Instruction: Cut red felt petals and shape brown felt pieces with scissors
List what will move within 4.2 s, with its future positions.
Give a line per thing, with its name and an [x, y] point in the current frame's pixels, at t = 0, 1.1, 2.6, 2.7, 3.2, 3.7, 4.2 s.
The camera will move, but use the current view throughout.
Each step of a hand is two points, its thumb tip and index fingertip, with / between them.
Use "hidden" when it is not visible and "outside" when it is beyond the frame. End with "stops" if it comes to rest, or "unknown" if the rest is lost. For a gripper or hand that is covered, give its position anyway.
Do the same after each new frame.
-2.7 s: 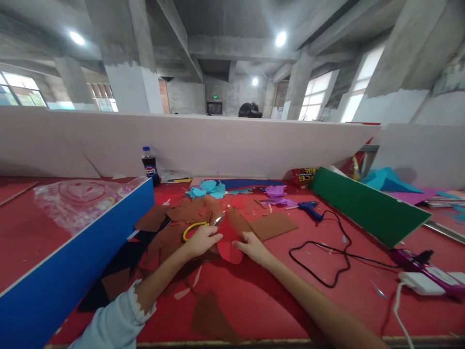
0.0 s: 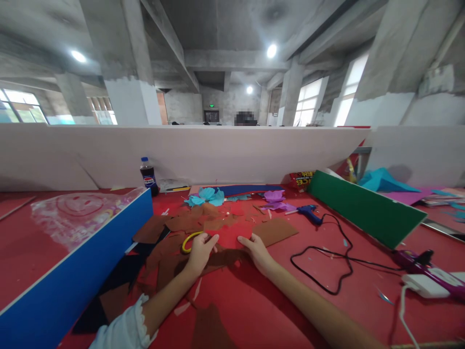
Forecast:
scissors with red and yellow handles: [200, 239] [200, 239] [212, 232] stops
red felt petal piece: [232, 237] [237, 235] [254, 220] stops
left hand: [219, 236]/[214, 247] [215, 233]/[213, 240] [202, 246]/[211, 231] [203, 247]/[212, 231] stops
right hand: [240, 238]/[236, 236] [239, 237]/[239, 237] [255, 221]/[254, 225] stops

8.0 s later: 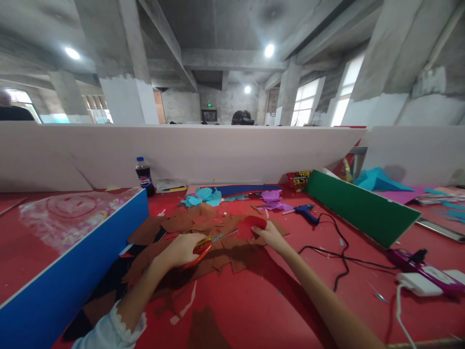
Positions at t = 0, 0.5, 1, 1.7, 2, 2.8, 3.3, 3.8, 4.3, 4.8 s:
left hand: [202, 250]/[207, 246] [205, 250]/[204, 252] [203, 251]/[206, 248] [203, 252]/[208, 247] [203, 252]/[207, 248] [200, 252]/[206, 245] [205, 252]/[213, 239] stops

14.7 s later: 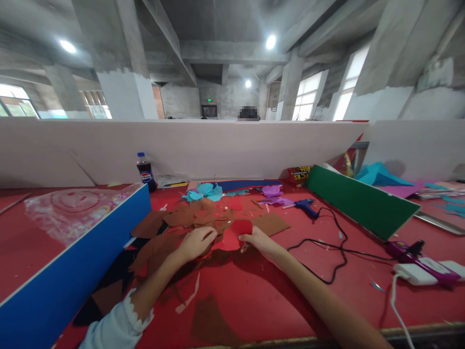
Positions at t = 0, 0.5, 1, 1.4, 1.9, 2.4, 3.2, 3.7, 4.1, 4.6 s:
left hand: [215, 233]/[216, 237] [221, 241]/[212, 248] [219, 242]/[210, 246] [219, 242]/[211, 246] [220, 240]/[213, 247] [222, 238]/[213, 247] [221, 236]/[217, 249] [222, 241]/[216, 246] [224, 241]/[217, 247] [221, 236]/[216, 245]
right hand: [239, 239]/[239, 238] [236, 241]/[234, 244] [240, 232]/[236, 235] [240, 230]/[236, 234] [240, 230]/[242, 237] [240, 230]/[238, 234] [240, 228]/[239, 234] [241, 227]/[240, 231] [236, 239]/[231, 236] [236, 236]/[235, 240]

